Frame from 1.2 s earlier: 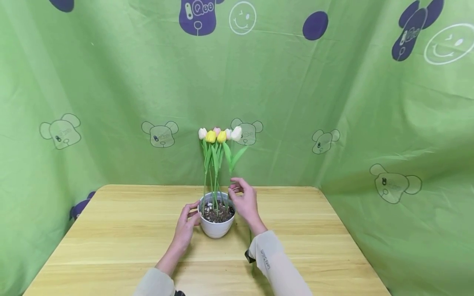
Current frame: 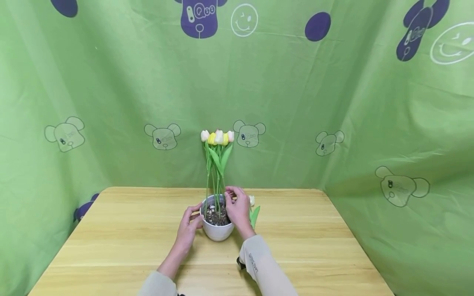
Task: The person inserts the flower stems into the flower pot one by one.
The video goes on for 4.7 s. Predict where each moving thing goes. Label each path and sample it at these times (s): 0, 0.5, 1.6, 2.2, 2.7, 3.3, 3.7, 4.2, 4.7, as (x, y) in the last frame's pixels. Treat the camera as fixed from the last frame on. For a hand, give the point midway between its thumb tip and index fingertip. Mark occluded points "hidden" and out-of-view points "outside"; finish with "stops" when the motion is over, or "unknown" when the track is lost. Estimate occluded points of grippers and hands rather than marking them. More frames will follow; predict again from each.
white artificial tulip: (254, 219) (254, 219) (254, 219) (254, 219) (254, 219) (254, 219) (261, 233) (260, 234) (256, 234)
right hand: (237, 190) (236, 191) (237, 189) (250, 194) (265, 209) (270, 229) (266, 230) (263, 235) (265, 236)

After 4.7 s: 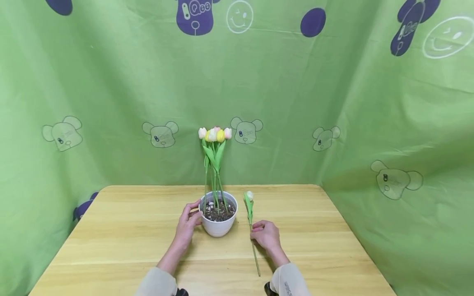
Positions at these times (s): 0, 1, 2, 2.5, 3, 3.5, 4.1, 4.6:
white artificial tulip: (251, 228) (255, 219) (253, 185) (243, 170) (234, 169) (228, 170) (222, 172) (220, 173)
right hand: (263, 231) (268, 222) (264, 197) (256, 183) (248, 179) (242, 180) (236, 184) (232, 185)

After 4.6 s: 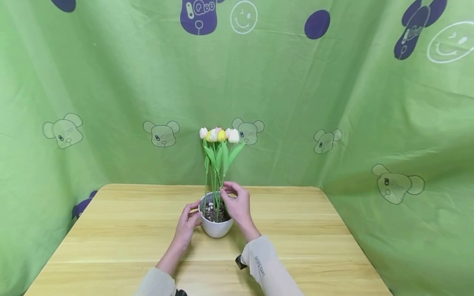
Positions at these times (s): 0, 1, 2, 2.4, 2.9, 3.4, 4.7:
white artificial tulip: (224, 177) (216, 179) (215, 180) (214, 179) (218, 178) (214, 178) (211, 178)
right hand: (233, 186) (227, 192) (226, 193) (225, 194) (227, 192) (225, 193) (224, 196)

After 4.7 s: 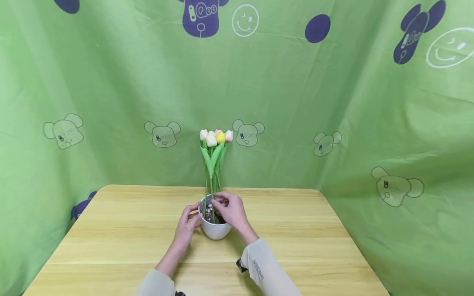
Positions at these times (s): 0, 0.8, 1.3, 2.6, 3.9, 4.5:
white artificial tulip: (211, 179) (201, 197) (201, 197) (181, 222) (182, 218) (183, 215)
left hand: (214, 207) (203, 204) (183, 196) (194, 220) stops
right hand: (224, 197) (246, 195) (261, 193) (245, 204) stops

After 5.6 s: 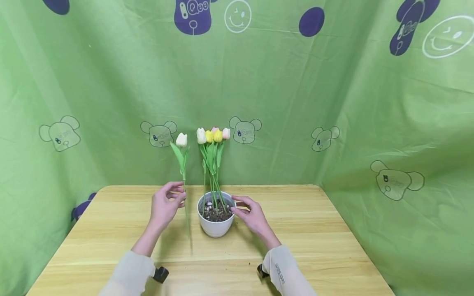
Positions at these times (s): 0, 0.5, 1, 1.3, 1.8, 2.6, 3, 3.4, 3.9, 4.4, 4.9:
white artificial tulip: (184, 183) (200, 166) (209, 166) (214, 170) (215, 176) stops
left hand: (198, 188) (213, 174) (221, 172) (225, 176) (227, 181) stops

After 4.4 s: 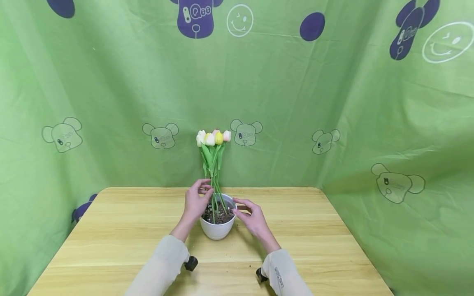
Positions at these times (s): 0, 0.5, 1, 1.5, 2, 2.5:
left hand: (224, 185) (225, 185) (225, 186) (221, 186) (213, 200) (213, 203)

